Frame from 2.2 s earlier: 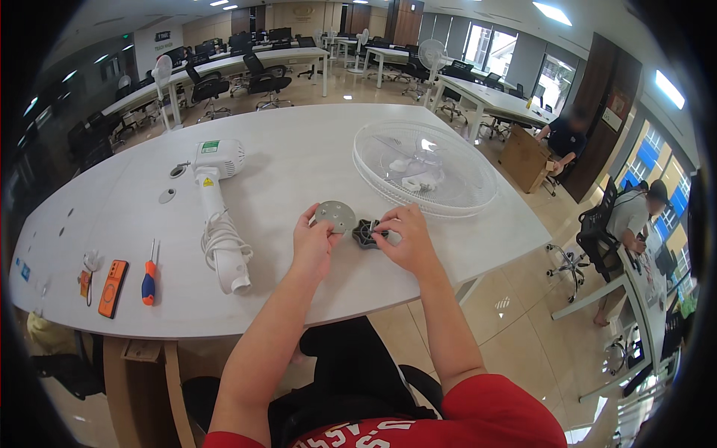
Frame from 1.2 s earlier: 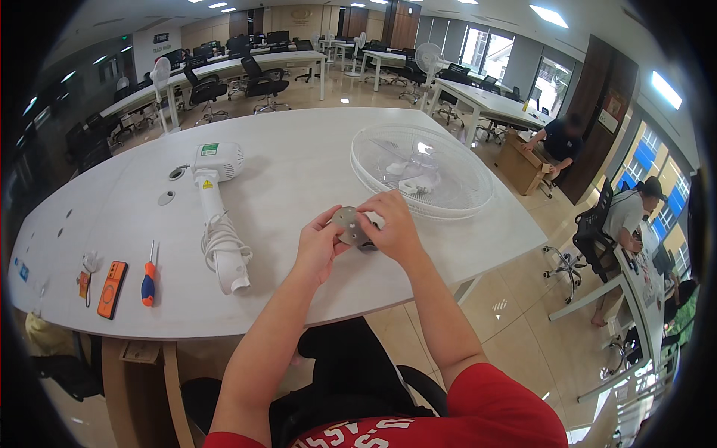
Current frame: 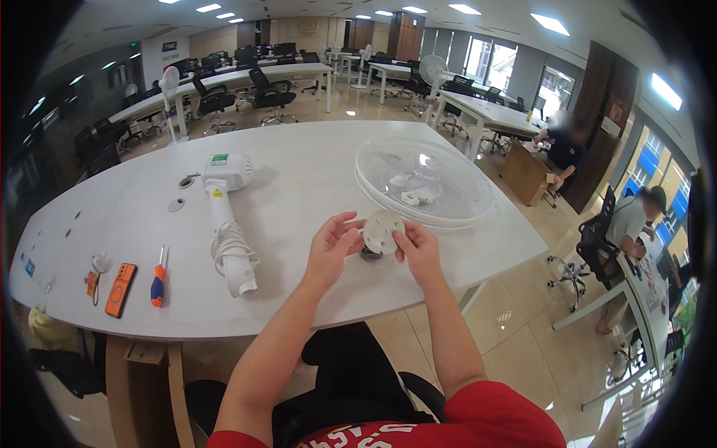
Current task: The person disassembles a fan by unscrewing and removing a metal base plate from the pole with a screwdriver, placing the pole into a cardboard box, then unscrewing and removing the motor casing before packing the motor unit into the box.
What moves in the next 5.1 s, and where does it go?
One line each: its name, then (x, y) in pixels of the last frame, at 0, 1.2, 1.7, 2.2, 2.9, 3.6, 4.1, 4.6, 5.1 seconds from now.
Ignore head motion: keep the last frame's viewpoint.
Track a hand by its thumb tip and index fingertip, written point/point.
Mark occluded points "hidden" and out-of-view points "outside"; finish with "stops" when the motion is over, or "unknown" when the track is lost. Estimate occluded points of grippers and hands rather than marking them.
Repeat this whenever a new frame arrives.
round gray metal plate: (383, 232) (335, 282) (333, 281) stops
white fan motor unit with wrapped cord: (220, 207) (223, 208) (218, 203) (219, 208) (230, 432) (225, 424) stops
orange and blue screwdriver: (158, 283) (158, 283) (158, 283) (158, 283) (158, 283) (158, 283) (159, 290) (155, 344) (194, 360)
left hand: (355, 235)/(354, 215) (230, 208)/(234, 218) (228, 208)/(229, 215) (230, 214)/(232, 221) outside/(191, 434) (252, 432)/(221, 401) (252, 424)/(205, 387) stops
right hand: (391, 240)/(391, 229) (357, 291)/(344, 287) (357, 288)/(345, 286) (268, 186)/(268, 192) (302, 425)/(250, 374) (279, 406)/(233, 377) (168, 284)/(150, 287) (159, 346)/(142, 321) (198, 356)/(177, 335)

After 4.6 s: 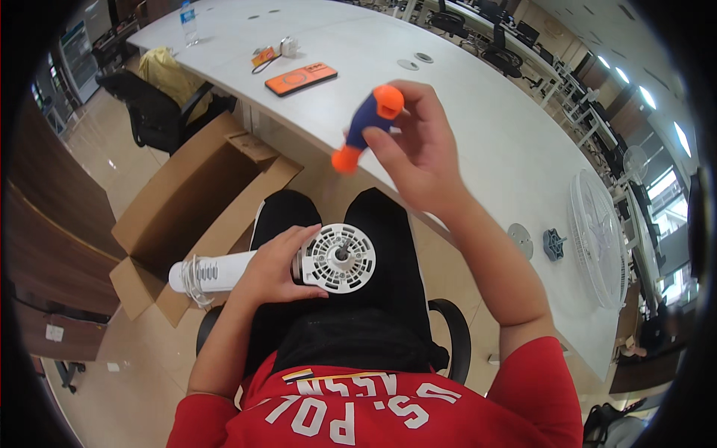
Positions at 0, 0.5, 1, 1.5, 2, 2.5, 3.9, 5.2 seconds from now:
orange and blue screwdriver: (363, 132) (364, 188) (360, 200) (357, 203) (358, 203) (356, 205) stops
left hand: (326, 297)/(319, 227) (328, 296)/(320, 228) (329, 297)/(320, 230) (328, 297)/(319, 230) (329, 298)/(319, 230) (330, 298)/(319, 231) (331, 299)/(321, 231) (382, 221)/(370, 171)
right hand: (361, 139)/(372, 99) (377, 188)/(375, 151) (377, 197)/(374, 159) (372, 204)/(372, 163) (372, 206)/(373, 164) (371, 210)/(372, 170) (377, 212)/(357, 174) (353, 235)/(336, 187)

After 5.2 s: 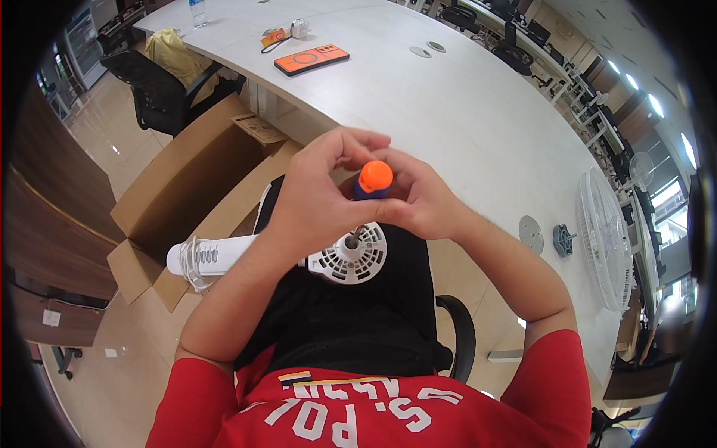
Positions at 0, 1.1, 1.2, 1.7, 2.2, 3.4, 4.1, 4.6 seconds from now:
white fan motor unit with wrapped cord: (305, 256) (309, 257) (318, 262) (410, 298) (419, 301) (404, 299) stops
orange and blue screwdriver: (369, 189) (380, 198) (398, 204) (538, 299) (538, 301) (526, 289) (535, 299) (534, 304)
left hand: (397, 203)/(386, 150) (382, 164)/(404, 180) (405, 177)/(425, 189) (552, 285)/(552, 286) (531, 310)/(556, 287) (543, 317)/(540, 277) (552, 316)/(558, 265) (548, 330)/(562, 280)
right hand: (365, 217)/(347, 167) (351, 297)/(368, 211) (359, 302)/(381, 219) (427, 349)/(483, 287) (482, 310)/(481, 290) (478, 315)/(475, 293) (477, 312)/(477, 290) (469, 310)/(475, 291)

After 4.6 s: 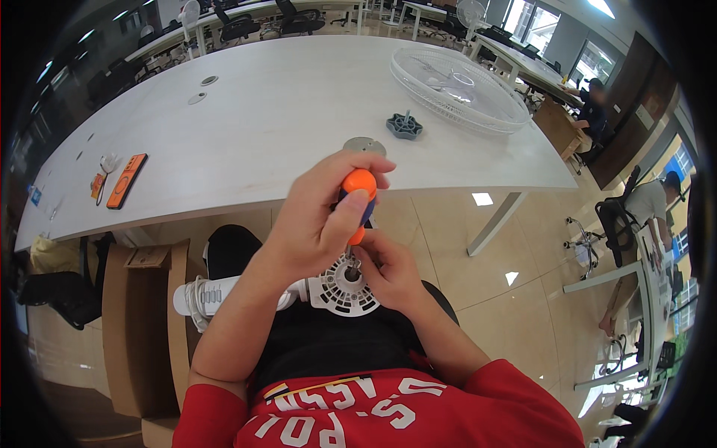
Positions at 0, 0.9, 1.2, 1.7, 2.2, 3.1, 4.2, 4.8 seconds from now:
orange and blue screwdriver: (360, 209) (354, 224) (354, 217) (355, 224) (360, 210) (353, 223) (348, 217) (357, 227)
left hand: (393, 217)/(376, 165) (379, 218)/(380, 187) (390, 211)/(380, 176) (386, 227)/(371, 193) (378, 194)/(378, 179) (366, 209)/(379, 170) (373, 210)/(359, 173) (388, 244)/(356, 194)
right hand: (359, 253)/(347, 235) (367, 254)/(349, 237) (372, 255)/(352, 237) (370, 253)/(350, 239) (370, 255)/(349, 240) (369, 258)/(348, 242) (370, 263)/(350, 242) (358, 266)/(349, 250)

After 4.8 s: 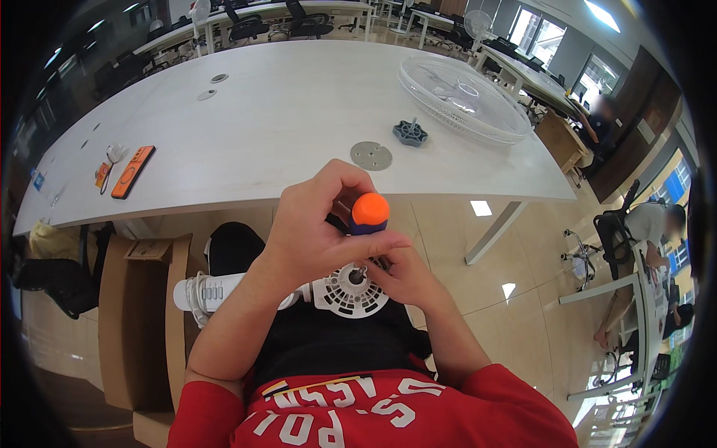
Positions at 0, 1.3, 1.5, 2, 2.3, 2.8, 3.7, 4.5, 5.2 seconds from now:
orange and blue screwdriver: (366, 225) (348, 217) (368, 231) (388, 234) (389, 233) (387, 229) (387, 232) (388, 225) (384, 219)
left hand: (394, 243)/(367, 194) (369, 207)/(332, 170) (388, 232)/(351, 187) (421, 241)/(384, 197) (422, 238)/(385, 195) (395, 219)/(399, 200) (406, 224)/(400, 198) (400, 241)/(399, 189) (400, 224)/(383, 178)
right hand: (362, 266)/(354, 250) (378, 256)/(364, 244) (387, 268)/(368, 243) (387, 283)/(369, 249) (384, 281)/(371, 255) (381, 282)/(372, 257) (379, 280)/(370, 258) (368, 275)/(370, 269) (369, 273)/(369, 268)

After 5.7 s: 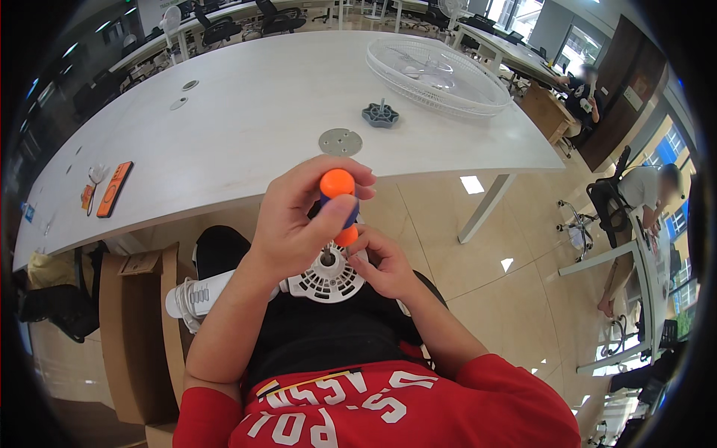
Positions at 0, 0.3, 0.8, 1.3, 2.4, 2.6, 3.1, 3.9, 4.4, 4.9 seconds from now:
orange and blue screwdriver: (342, 209) (338, 211) (362, 215) (343, 215) (353, 205) (353, 209) (352, 209) (352, 226) (354, 225) (350, 220)
left hand: (348, 197)/(357, 177) (371, 223)/(339, 174) (367, 219)/(374, 185) (377, 225)/(362, 160) (369, 206)/(365, 162) (383, 225)/(356, 173) (374, 210)/(369, 172) (385, 232)/(364, 168) (381, 232)/(365, 169) (377, 223)/(369, 182)

